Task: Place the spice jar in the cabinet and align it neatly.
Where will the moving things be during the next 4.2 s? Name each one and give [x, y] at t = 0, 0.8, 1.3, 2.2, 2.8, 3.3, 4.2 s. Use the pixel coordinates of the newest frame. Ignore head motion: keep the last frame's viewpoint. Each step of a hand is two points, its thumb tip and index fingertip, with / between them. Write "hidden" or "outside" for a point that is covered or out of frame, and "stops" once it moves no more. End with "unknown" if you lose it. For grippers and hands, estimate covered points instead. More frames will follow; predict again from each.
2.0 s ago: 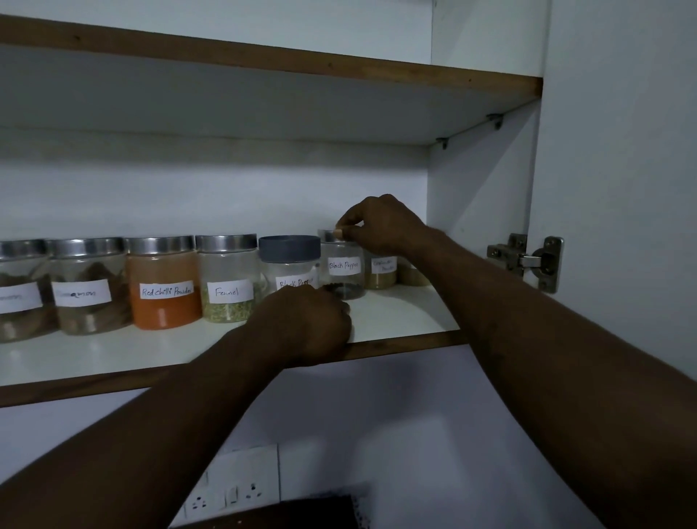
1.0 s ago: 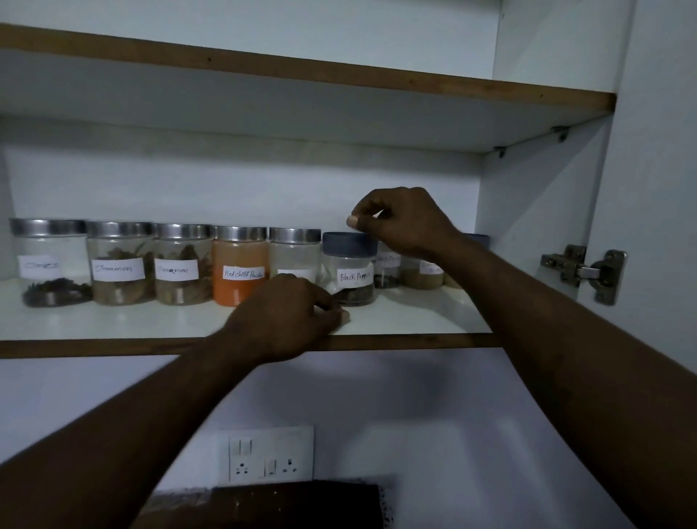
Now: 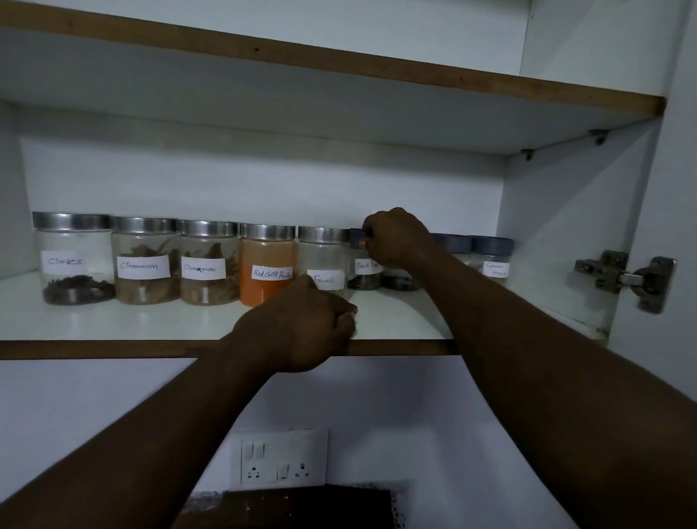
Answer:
red chilli powder jar: [267, 264] [267, 264] [267, 264] [267, 264] [269, 258] [266, 256] [256, 255]
left hand: [351, 311]/[354, 307] [310, 309]/[321, 312] [291, 309]/[305, 310] [281, 311]/[272, 331] [240, 308]/[246, 316] [242, 307]/[240, 317] [163, 304]/[179, 307]
right hand: [365, 244]/[369, 236] [314, 244]/[322, 221] [318, 242]/[323, 224] [279, 204]/[281, 197] [264, 239]/[267, 221] [263, 235]/[266, 218] [209, 239]/[220, 221]

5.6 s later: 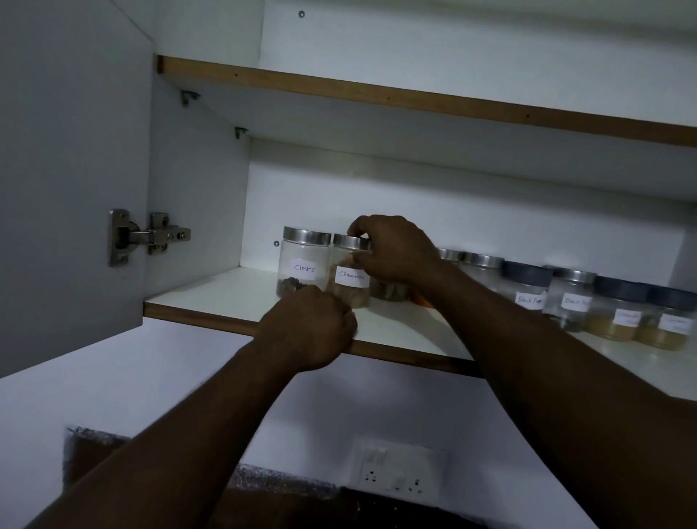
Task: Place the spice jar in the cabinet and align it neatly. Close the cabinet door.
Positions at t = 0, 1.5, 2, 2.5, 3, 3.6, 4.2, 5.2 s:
wooden cabinet door: [72, 175] [72, 175] [72, 175] [72, 175] [72, 175] [72, 175] outside outside
left hand: [349, 324]/[336, 331] [303, 293]/[270, 292] [299, 287]/[286, 278] [290, 288]/[285, 291] [243, 303]/[246, 314] [131, 446]/[131, 381] unknown
right hand: [353, 258]/[352, 237] [302, 245]/[311, 231] [310, 243]/[319, 230] [286, 247]/[285, 219] [308, 311]/[303, 313] [213, 455]/[223, 397] unknown

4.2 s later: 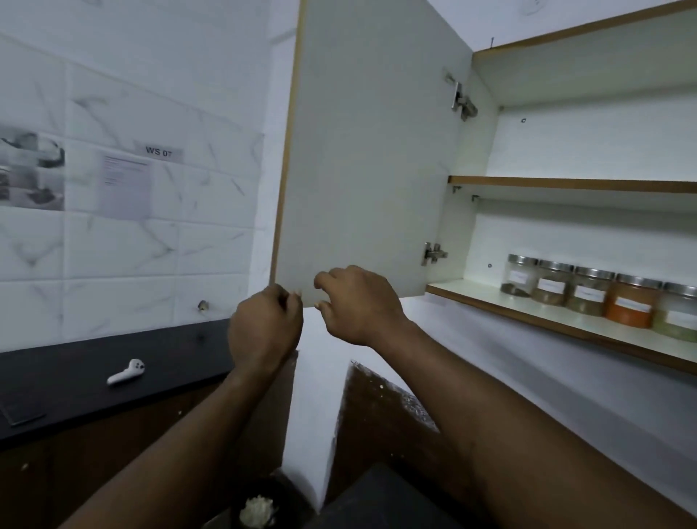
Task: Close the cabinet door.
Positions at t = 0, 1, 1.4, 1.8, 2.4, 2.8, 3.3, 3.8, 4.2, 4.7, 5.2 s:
wooden cabinet door: [365, 153] [437, 169] [508, 167] [530, 173] [524, 192] [520, 189] [516, 204] stops
left hand: [289, 291]/[288, 310] [379, 283]/[385, 268] [539, 320]/[514, 262] [636, 344]/[598, 275] [619, 369]/[619, 299] [601, 361]/[620, 298] [647, 401]/[661, 333] unknown
right hand: [317, 299]/[320, 284] [386, 247]/[400, 228] [540, 274]/[563, 259] [637, 289]/[659, 276] [661, 327]/[674, 299] [652, 355]/[665, 315] outside unknown

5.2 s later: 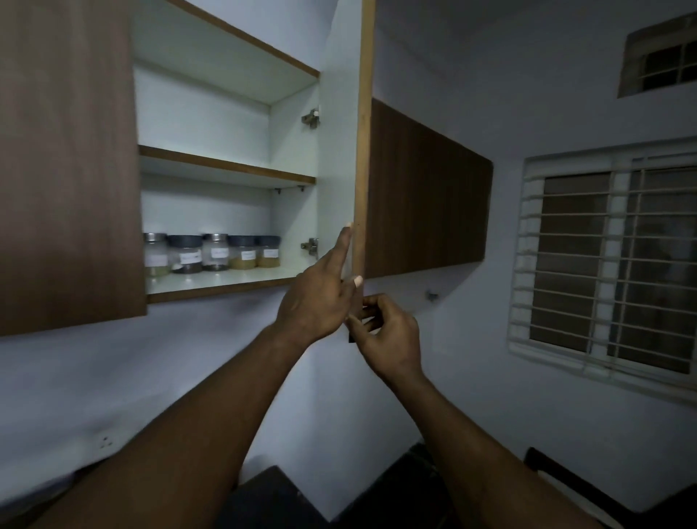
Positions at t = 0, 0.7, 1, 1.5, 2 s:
wooden cabinet door: [346, 169] [247, 167] [249, 174] [256, 187] [256, 187]
left hand: [360, 275]/[347, 220] [180, 282]/[161, 238] [149, 306]/[161, 257] [148, 309]/[158, 259] [151, 336]/[156, 278]
right hand: [345, 313]/[357, 306] [171, 312]/[202, 272] [183, 311]/[189, 278] [178, 320]/[191, 283] [193, 316]/[195, 281]

